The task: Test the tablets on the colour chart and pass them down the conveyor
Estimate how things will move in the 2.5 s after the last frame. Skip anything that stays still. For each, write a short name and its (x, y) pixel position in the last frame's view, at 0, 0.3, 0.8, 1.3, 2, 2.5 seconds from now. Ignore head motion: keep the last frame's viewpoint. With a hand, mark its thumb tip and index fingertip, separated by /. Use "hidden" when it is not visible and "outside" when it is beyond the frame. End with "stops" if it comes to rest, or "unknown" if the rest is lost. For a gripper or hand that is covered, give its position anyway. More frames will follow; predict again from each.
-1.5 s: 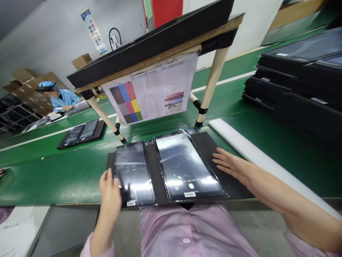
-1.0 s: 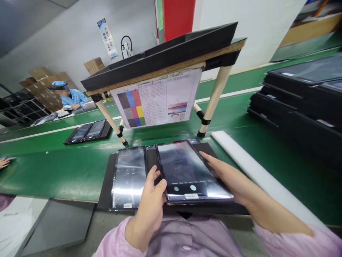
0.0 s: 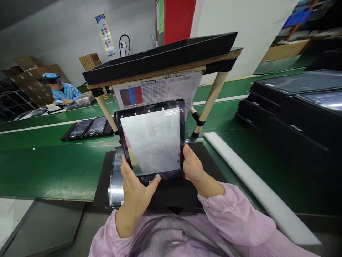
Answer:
black tablet in clear film: (152, 143) (152, 143) (152, 159) (169, 167) (176, 171) (176, 171)
left hand: (156, 174)/(122, 155) (160, 176)/(121, 156) (124, 166)/(119, 155) (144, 169)/(137, 159) (121, 179)/(124, 169) (123, 179)/(127, 171)
right hand: (184, 142)/(164, 141) (184, 142)/(164, 141) (193, 153)/(178, 131) (201, 148)/(197, 126) (188, 169)/(177, 165) (179, 166)/(171, 165)

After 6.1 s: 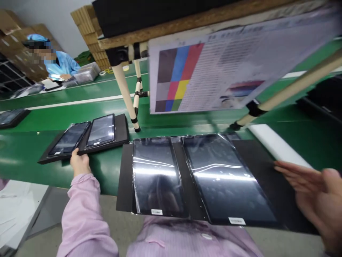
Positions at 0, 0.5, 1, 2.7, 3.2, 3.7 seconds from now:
white foam strip: (286, 150) (286, 150) (286, 150) (271, 174) (294, 177) (320, 179)
black foam tray: (87, 139) (79, 140) (63, 173) (197, 186) stops
black tablet in clear film: (69, 138) (62, 141) (24, 173) (162, 174) stops
black tablet in clear film: (102, 131) (92, 132) (93, 167) (237, 180) stops
left hand: (73, 143)/(75, 142) (65, 143)/(69, 140) (38, 203)/(45, 190) (156, 252)/(171, 234) (130, 232)/(136, 206) (190, 238)/(205, 236)

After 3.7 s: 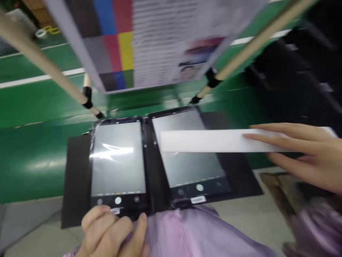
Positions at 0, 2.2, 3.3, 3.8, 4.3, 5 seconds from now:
black foam tray: (155, 168) (165, 173) (159, 213) stops
black tablet in clear film: (119, 166) (128, 170) (141, 139) (145, 137) (142, 140) (144, 144)
black tablet in clear film: (188, 156) (202, 164) (226, 182) stops
left hand: (140, 228)/(153, 222) (90, 217)/(81, 191) (136, 206)/(90, 168) (150, 188)/(83, 176) (149, 188)/(85, 175) (147, 189)/(89, 171)
right hand: (277, 152)/(254, 141) (256, 192)/(247, 157) (218, 170)/(172, 140) (221, 175)/(174, 143) (223, 175)/(171, 147) (239, 187)/(185, 162)

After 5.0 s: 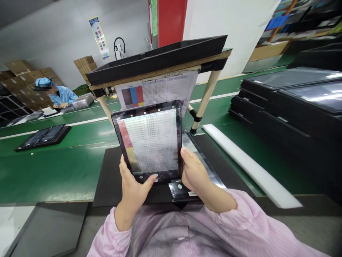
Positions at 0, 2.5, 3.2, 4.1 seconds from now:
black tablet in clear film: (150, 143) (125, 184) stops
black tablet in clear film: (198, 166) (161, 139) (161, 135) (157, 156)
left hand: (152, 173)/(122, 155) (165, 171)/(133, 151) (166, 170)/(130, 153) (134, 169)/(130, 157)
right hand: (179, 145)/(167, 148) (228, 137)/(185, 136) (194, 133)/(171, 134) unknown

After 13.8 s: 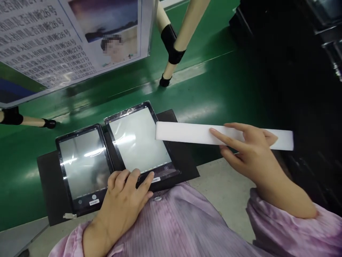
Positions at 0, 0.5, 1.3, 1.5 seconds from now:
white foam strip: (224, 136) (219, 132) (219, 145) (219, 145)
black tablet in clear film: (85, 168) (85, 168) (87, 170) (93, 170)
left hand: (145, 187)/(152, 176) (100, 209)/(106, 197) (66, 208)/(56, 193) (65, 206)/(61, 192)
right hand: (221, 141)/(210, 132) (215, 138)/(215, 122) (166, 163)/(176, 131) (165, 161)/(168, 140)

